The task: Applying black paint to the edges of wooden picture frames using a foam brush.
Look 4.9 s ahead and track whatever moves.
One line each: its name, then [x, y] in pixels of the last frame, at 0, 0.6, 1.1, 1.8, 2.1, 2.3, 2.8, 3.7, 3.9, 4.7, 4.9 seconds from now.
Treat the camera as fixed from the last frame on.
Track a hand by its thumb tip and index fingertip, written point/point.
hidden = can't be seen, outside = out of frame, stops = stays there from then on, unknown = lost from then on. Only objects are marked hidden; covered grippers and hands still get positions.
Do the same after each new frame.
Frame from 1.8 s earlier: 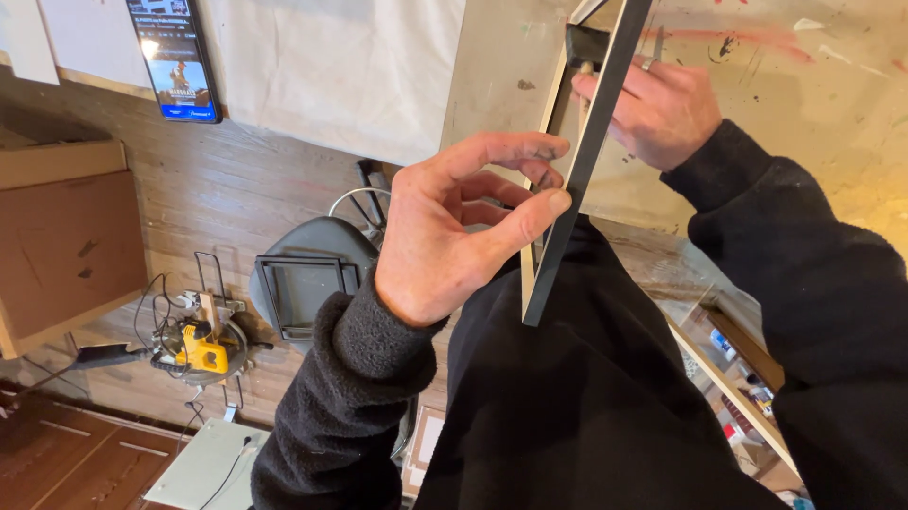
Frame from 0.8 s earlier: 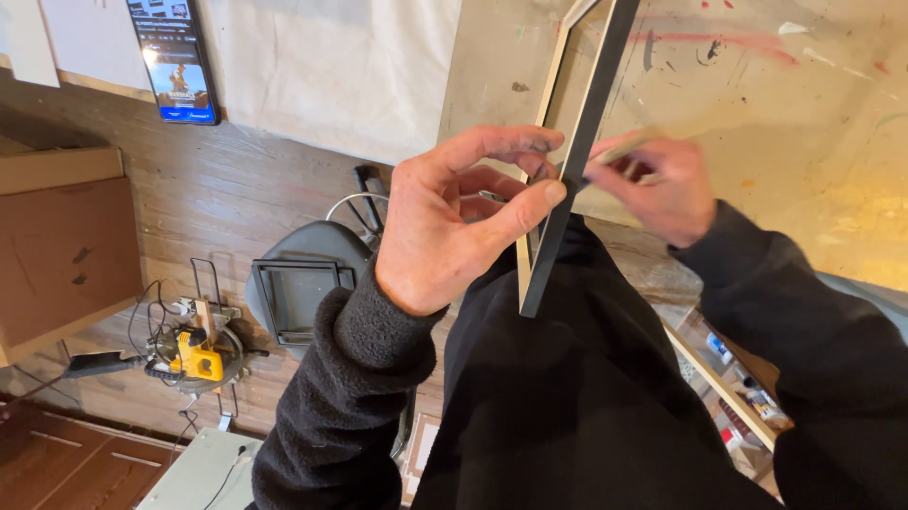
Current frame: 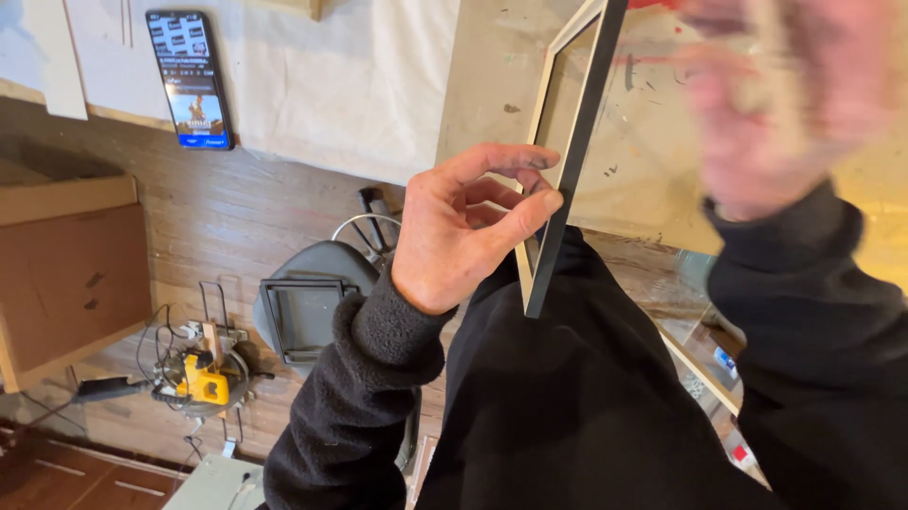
wooden picture frame with black edges: [563, 127] [561, 132] [567, 139] [525, 150] [526, 153] [526, 155] [527, 148] [524, 132] [522, 136] [534, 130] [539, 130]
foam brush with wooden handle: [769, 28] [668, 29] [620, 119] [588, 182] [558, 193] [554, 203] [556, 205] [565, 141] [589, 87] [574, 108] [577, 83]
left hand: [549, 202]/[550, 161] [506, 255]/[507, 230] [525, 270]/[528, 253] [506, 210]/[516, 181] [509, 209]/[517, 181] [509, 210]/[517, 182] [510, 207]/[515, 180] [502, 204]/[506, 181] [502, 206]/[506, 183] [510, 208]/[513, 184] [512, 207]/[515, 185]
right hand: [711, 45]/outside [613, 74]/[666, 5] unknown

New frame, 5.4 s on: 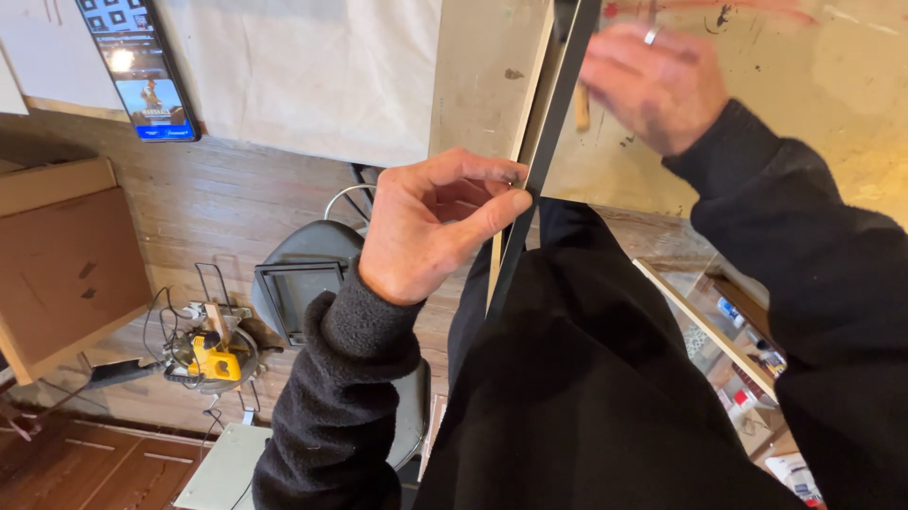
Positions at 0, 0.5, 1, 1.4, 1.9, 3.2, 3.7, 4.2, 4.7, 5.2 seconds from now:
wooden picture frame with black edges: [541, 120] [543, 122] [530, 129] [526, 135] [528, 124] [553, 101] [533, 103] [538, 78] [546, 69] [522, 99]
foam brush with wooden handle: [577, 60] [568, 120] [547, 183] [568, 184] [756, 22] hidden hidden hidden outside [793, 66]
left hand: [522, 203]/[522, 179] [521, 202]/[520, 179] [514, 199]/[513, 174] [513, 203]/[513, 178] [510, 208]/[513, 181] [504, 297]/[510, 284] [504, 316]/[509, 292] [515, 297]/[520, 274] [521, 276]/[526, 261] [513, 279]/[516, 268]
right hand: [592, 87]/[580, 64] [587, 137]/[571, 122] [580, 189]/[549, 175] [562, 188]/[560, 168] [745, 58]/[761, 20] outside unknown

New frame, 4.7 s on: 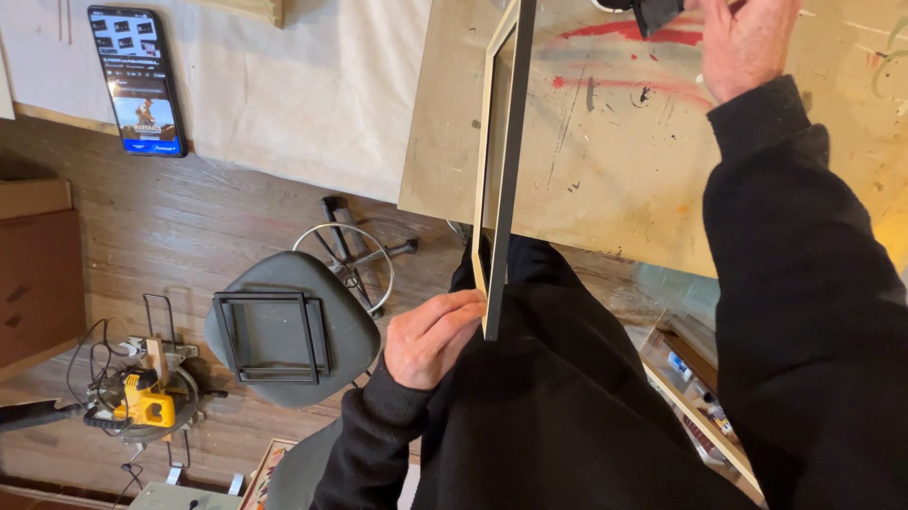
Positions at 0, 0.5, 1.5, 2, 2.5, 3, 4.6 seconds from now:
wooden picture frame with black edges: [501, 149] [481, 170] [461, 201] [460, 197] [459, 196] [457, 193] [472, 150]
foam brush with wooden handle: [678, 7] [670, 165] [520, 298] [521, 299] [512, 328] [523, 266] [570, 39]
left hand: [475, 318]/[479, 304] [468, 321]/[471, 310] [461, 326]/[459, 312] [457, 329]/[456, 314] [459, 326]/[458, 313] [457, 330]/[457, 315] [456, 311]/[456, 296]
right hand: outside/[703, 4] [726, 146]/[687, 180] [513, 308]/[507, 287] [515, 316]/[513, 297] [500, 345]/[498, 320] [516, 276]/[515, 257] [619, 53]/[610, 21]

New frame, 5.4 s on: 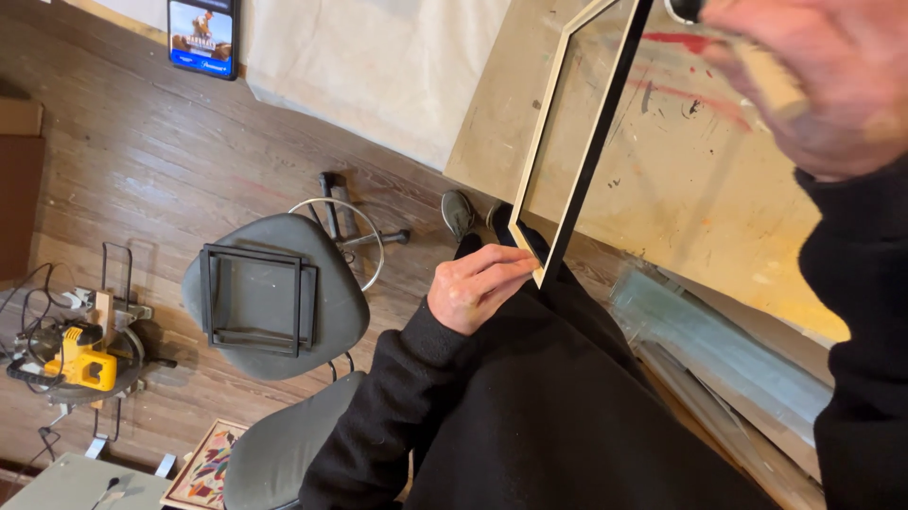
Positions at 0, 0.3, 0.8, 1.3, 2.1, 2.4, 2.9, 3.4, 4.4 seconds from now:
wooden picture frame with black edges: [577, 127] [571, 125] [570, 139] [561, 140] [556, 231] [543, 198] [584, 144] [576, 147] [558, 132]
foam brush with wooden handle: [741, 42] [648, 204] [623, 247] [599, 295] [850, 283] [811, 198] [733, 84] [711, 70] [623, 328]
left hand: [524, 279]/[532, 263] [522, 275]/[530, 261] [523, 278]/[529, 264] [520, 280]/[526, 267] [571, 242]/[579, 197] [565, 124]/[562, 93] [623, 57]/[617, 41] [524, 272]/[526, 253] [526, 269]/[526, 252]
right hand: [725, 69]/[728, 30] [644, 231]/[642, 200] [628, 278]/[613, 251] [601, 312]/[593, 289] [726, 345]/[864, 339] [636, 250]/[850, 226] [594, 179]/[787, 49] [579, 179]/[757, 42] [626, 347]/[614, 321]

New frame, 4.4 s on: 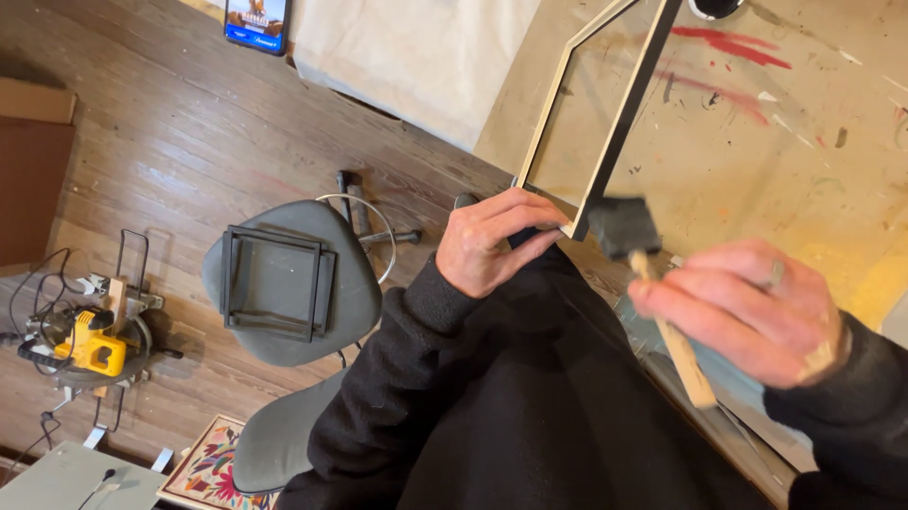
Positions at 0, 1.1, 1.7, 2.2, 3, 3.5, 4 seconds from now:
foam brush with wooden handle: [650, 290] [634, 337] [687, 198] [679, 208] [770, 10] [795, 48] [811, 74]
right hand: [651, 312]/[643, 282] [636, 360]/[628, 325] [681, 209]/[678, 183] [679, 218]/[671, 193] outside/[809, 20] unknown

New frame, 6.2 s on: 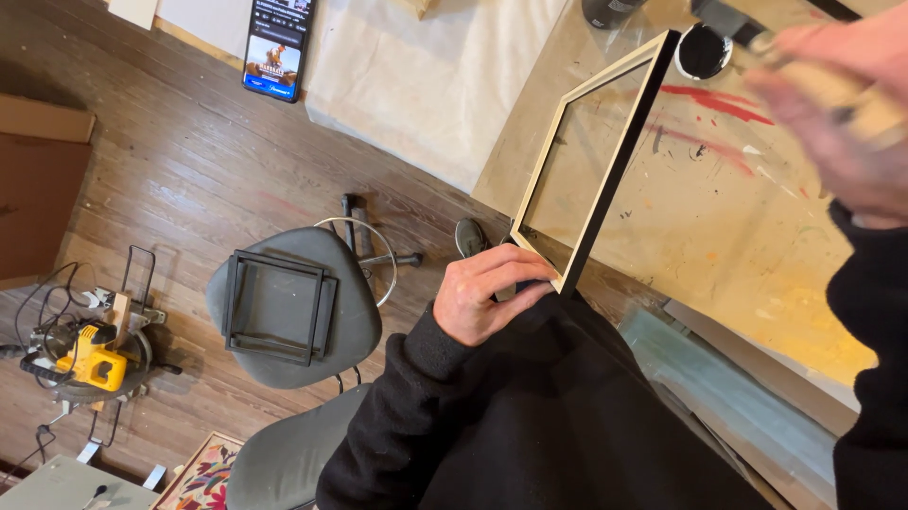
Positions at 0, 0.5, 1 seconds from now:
foam brush with wooden handle: hidden [651, 283] [781, 376]

